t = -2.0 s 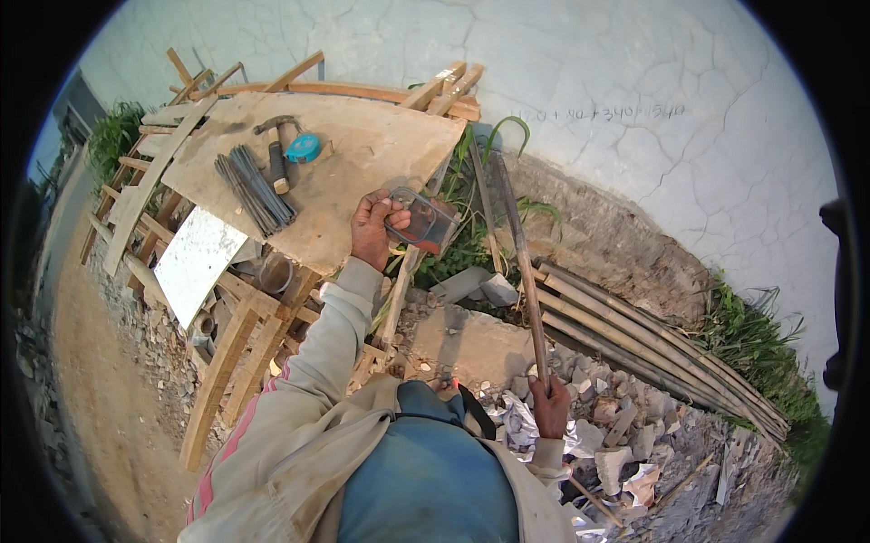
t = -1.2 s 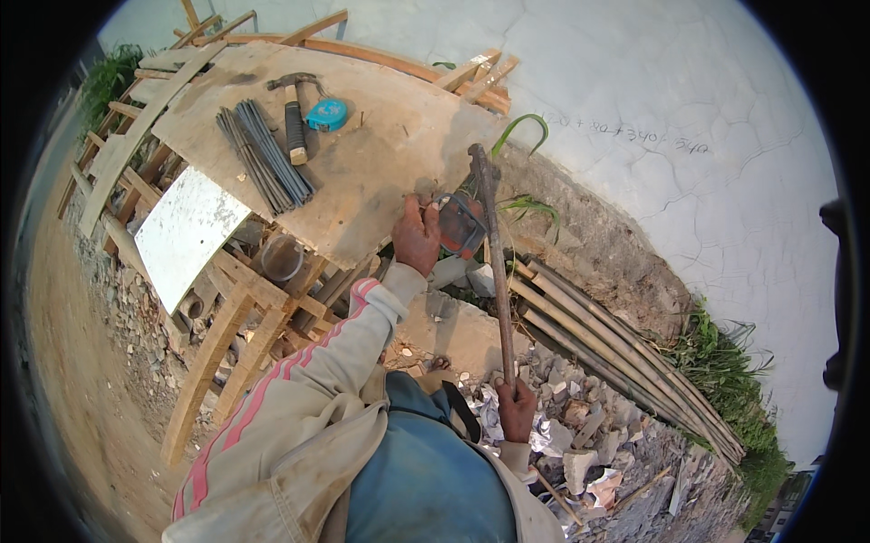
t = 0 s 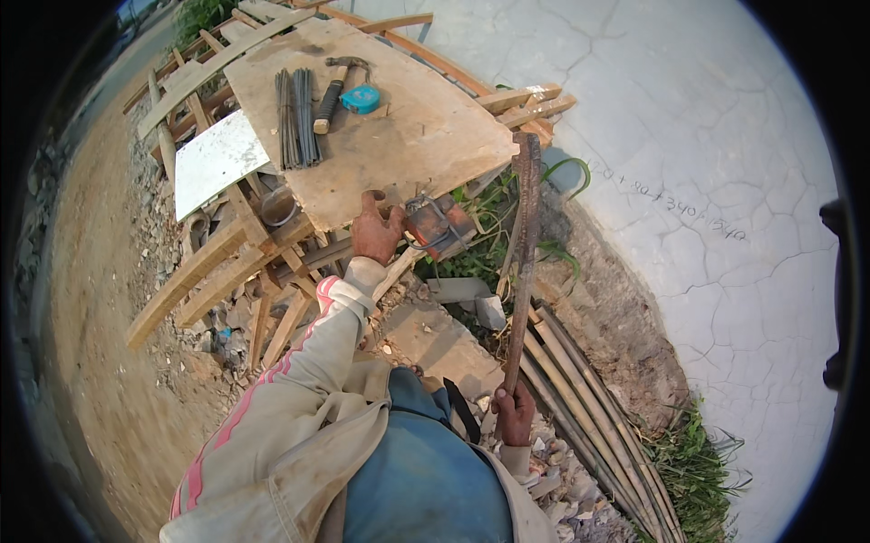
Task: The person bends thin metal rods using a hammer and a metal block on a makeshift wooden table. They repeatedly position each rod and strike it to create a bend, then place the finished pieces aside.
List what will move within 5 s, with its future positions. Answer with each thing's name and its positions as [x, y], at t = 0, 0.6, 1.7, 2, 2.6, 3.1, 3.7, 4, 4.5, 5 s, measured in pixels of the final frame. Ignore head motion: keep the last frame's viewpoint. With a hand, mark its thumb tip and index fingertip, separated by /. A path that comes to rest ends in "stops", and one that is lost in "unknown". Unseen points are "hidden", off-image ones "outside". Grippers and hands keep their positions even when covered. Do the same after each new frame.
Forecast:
long rusty rebar bending wrench: [525, 276] [526, 294] [552, 269] [553, 262] [547, 266] [553, 272] [549, 268] [546, 269] [535, 274] [512, 311]
left hand: [401, 208]/[382, 199] [398, 204]/[406, 223] [402, 205]/[408, 225] [401, 204]/[407, 225] [402, 204]/[408, 224] stops
right hand: [499, 387]/[501, 397] [535, 359]/[534, 374] [578, 280]/[597, 282] [579, 273]/[599, 273] [573, 277]/[593, 280] [572, 285]/[592, 287] [570, 280]/[589, 283] [568, 281]/[586, 283] [564, 289]/[583, 292] [533, 348]/[546, 358]

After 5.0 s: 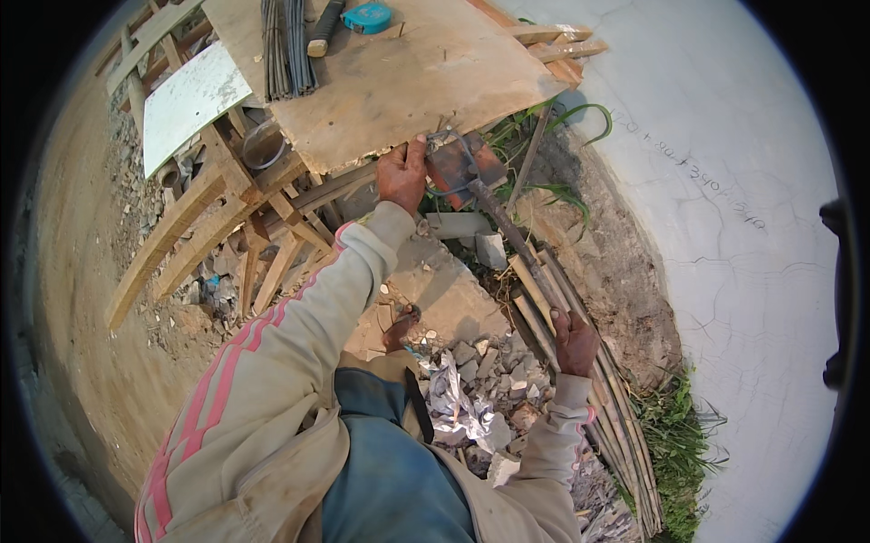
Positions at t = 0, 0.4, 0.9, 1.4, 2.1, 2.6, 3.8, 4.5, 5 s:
long rusty rebar bending wrench: [531, 266] [522, 278] [487, 292] [495, 302] [476, 326] [441, 329] [558, 302] [463, 309] [419, 312]
thin metal rod bent into a loop: [453, 164] [459, 165] [475, 170] [467, 171] [468, 171] [474, 172] [481, 194] [303, 330] [256, 342]
left hand: [419, 138]/[427, 163] [428, 138]/[436, 168] [450, 140]/[453, 169] [439, 142]/[442, 175] [443, 149]/[443, 178] [450, 147]/[458, 176] [452, 194]/[463, 206] [302, 332]/[303, 337] [250, 361]/[252, 366]
right hand: [553, 311]/[563, 320] [530, 327]/[538, 343] [470, 340]/[469, 359] [482, 369]/[484, 376] [432, 443]/[431, 456] [371, 441]/[367, 454] [463, 377]/[457, 385] [460, 365]/[472, 375] [436, 336]/[451, 346]

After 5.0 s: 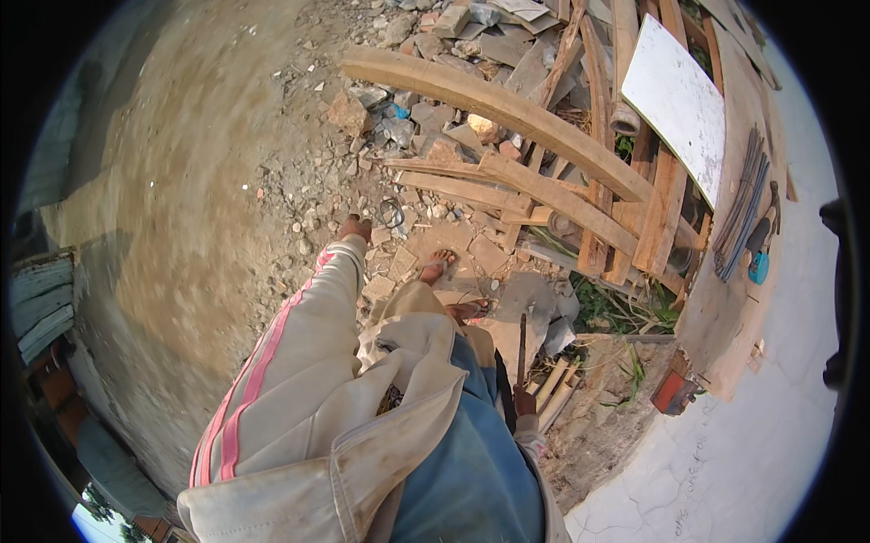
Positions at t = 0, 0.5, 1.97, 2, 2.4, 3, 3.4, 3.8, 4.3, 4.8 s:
long rusty rebar bending wrench: [522, 356] hidden hidden hidden hidden [646, 477] [668, 423] stops
thin gray metal rod: hidden hidden hidden hidden [712, 258] [674, 375] [669, 396] [677, 390] [677, 375] [679, 379]
left hand: [369, 220]/[361, 221] [451, 261]/[445, 254] [720, 243]/[713, 218] [720, 242]/[712, 218] [684, 288]/[674, 263] [618, 440]/[616, 436] [608, 450]/[603, 447] [625, 446]/[619, 434] [684, 370]/[709, 345] [681, 371]/[703, 351]

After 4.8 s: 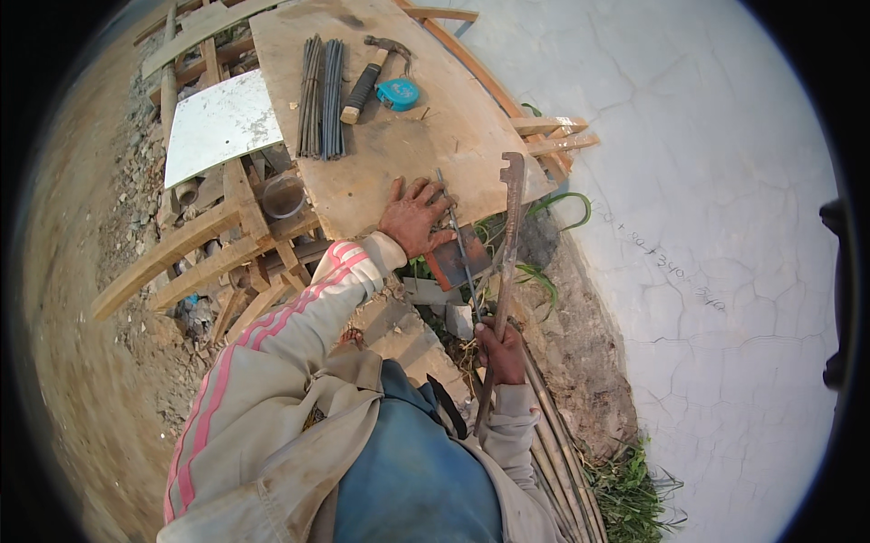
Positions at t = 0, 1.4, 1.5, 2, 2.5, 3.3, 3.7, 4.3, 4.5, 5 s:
long rusty rebar bending wrench: [506, 285] [539, 298] [539, 296] [536, 309] [523, 338] [491, 391] [488, 383] [433, 397] [431, 400] [417, 392]
thin gray metal rod: [459, 244] [463, 271] [463, 272] [459, 273] [460, 270] [478, 265] [470, 265] [467, 268] stops
left hand: [451, 238]/[450, 199] [455, 232]/[446, 195] [454, 232]/[445, 195] [454, 226]/[446, 195] [457, 225]/[447, 192] [436, 263]/[439, 228] [418, 333]/[400, 333] [392, 300]/[379, 287] [394, 300]/[384, 287] [391, 290]/[385, 277]
right hand: [480, 325]/[480, 325] [561, 319]/[569, 318] [563, 316]/[570, 315] [592, 347]/[603, 349] [572, 409]/[581, 409] [478, 485]/[488, 502] [479, 479]/[491, 489] [384, 482]/[382, 503] [381, 481]/[379, 505] [351, 475]/[347, 497]

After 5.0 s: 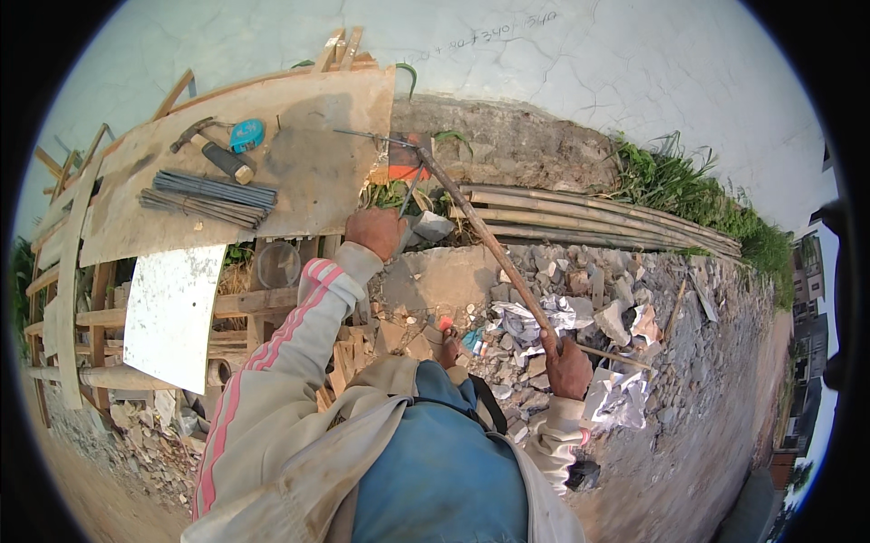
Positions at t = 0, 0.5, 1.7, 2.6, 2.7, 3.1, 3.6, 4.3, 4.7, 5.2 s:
long rusty rebar bending wrench: [495, 247] [476, 233] [421, 114] [433, 115] [447, 107] [484, 155] [478, 135] stops
thin gray metal rod: [420, 155] [414, 155] [394, 153] [390, 153] [390, 153] [382, 156] stops
left hand: [404, 223]/[389, 225] [416, 210]/[401, 211] [391, 212]/[391, 218] [375, 205]/[367, 211] [372, 203]/[365, 209] [368, 204]/[359, 213] [366, 207]/[357, 216] [366, 206]/[355, 213] [364, 203]/[354, 211] [372, 191]/[357, 199]
right hand: [543, 334]/[559, 356] [513, 291]/[524, 290] [457, 168]/[452, 169] [471, 155]/[475, 156] [493, 154]/[499, 155] [531, 159]/[543, 156] [503, 129]/[511, 120] [505, 137]/[512, 130] stops

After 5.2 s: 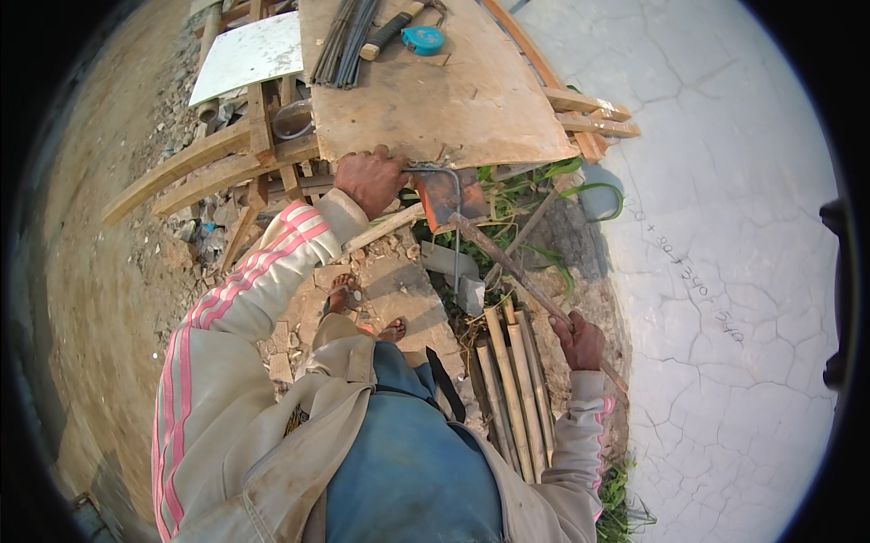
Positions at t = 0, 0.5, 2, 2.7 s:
left hand: [406, 179]/[393, 168] [453, 175]/[421, 166] [345, 181]/[366, 164] [368, 179]/[360, 174]

